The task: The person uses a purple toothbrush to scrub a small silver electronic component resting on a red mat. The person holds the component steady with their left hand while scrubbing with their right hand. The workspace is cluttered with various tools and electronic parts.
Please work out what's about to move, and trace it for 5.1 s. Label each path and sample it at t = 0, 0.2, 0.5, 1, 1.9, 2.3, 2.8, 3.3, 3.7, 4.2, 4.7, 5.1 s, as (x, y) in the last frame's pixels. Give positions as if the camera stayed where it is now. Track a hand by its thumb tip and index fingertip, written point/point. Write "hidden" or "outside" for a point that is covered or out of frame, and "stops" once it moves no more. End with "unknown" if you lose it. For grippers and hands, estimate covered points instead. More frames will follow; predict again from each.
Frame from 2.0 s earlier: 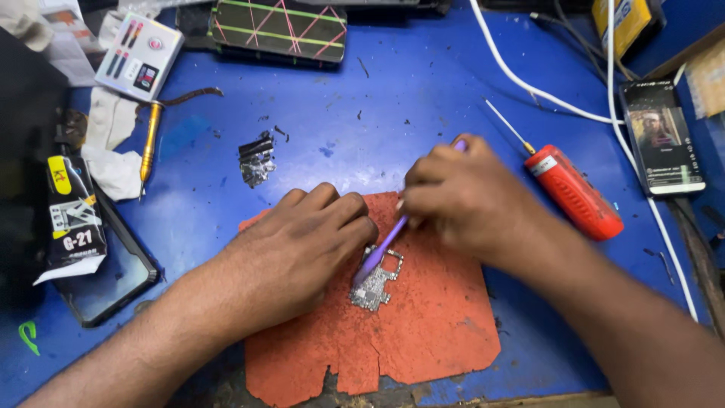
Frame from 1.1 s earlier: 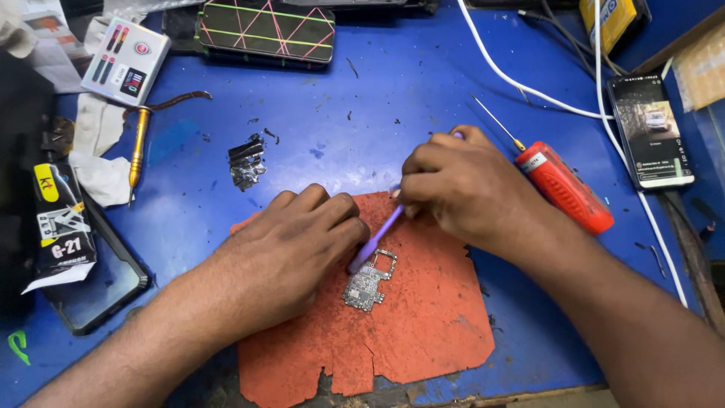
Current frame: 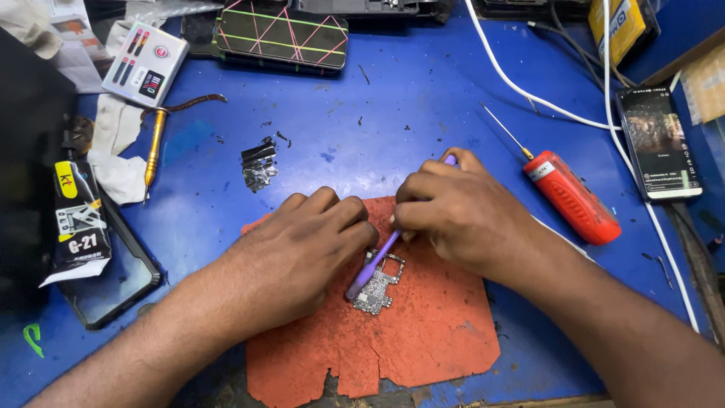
purple toothbrush: (394, 236) (408, 216) (411, 212) (396, 237) (416, 215) (409, 228) (403, 250) (418, 223) (405, 233) (404, 235) (400, 236) (392, 242)
right hand: (422, 222)/(415, 224) (424, 211)/(413, 215) (422, 214)/(415, 216) (426, 222)/(412, 224) (417, 226)/(411, 228) (422, 231)/(417, 231) (421, 234)/(401, 236) (429, 225)/(425, 223) (416, 228)/(413, 226) (415, 229)/(416, 236) (416, 222)/(414, 225) (412, 225)/(416, 228)

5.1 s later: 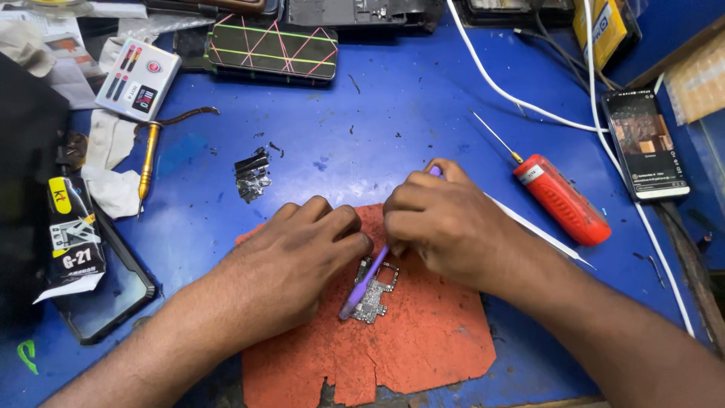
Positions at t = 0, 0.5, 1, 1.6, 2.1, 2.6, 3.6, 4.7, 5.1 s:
purple toothbrush: (386, 249) (407, 216) (387, 251) (396, 246) (409, 232) (401, 245) (409, 238) (389, 259) (389, 256)
right hand: (406, 231)/(409, 235) (420, 218)/(419, 223) (414, 233)/(414, 239) (410, 238)/(411, 240) (421, 238)/(425, 241) (419, 237)/(418, 239) (426, 234)/(426, 237) (419, 238)/(419, 240) (408, 240)/(409, 242)

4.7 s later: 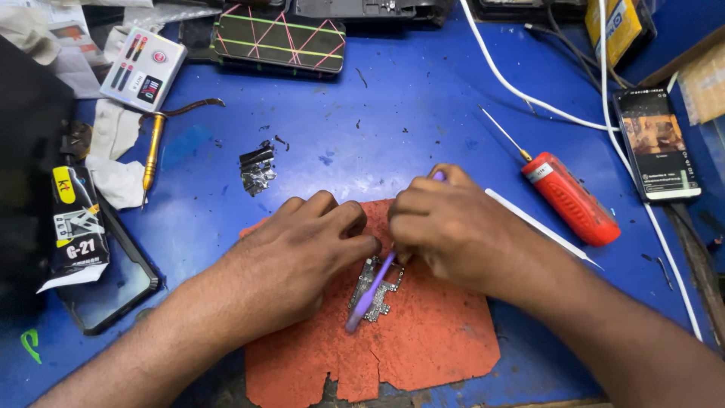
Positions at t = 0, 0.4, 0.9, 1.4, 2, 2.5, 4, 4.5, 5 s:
purple toothbrush: (392, 256) (393, 253) (407, 224) (387, 256) (398, 238) (408, 231) (409, 245) (422, 226) (398, 251)

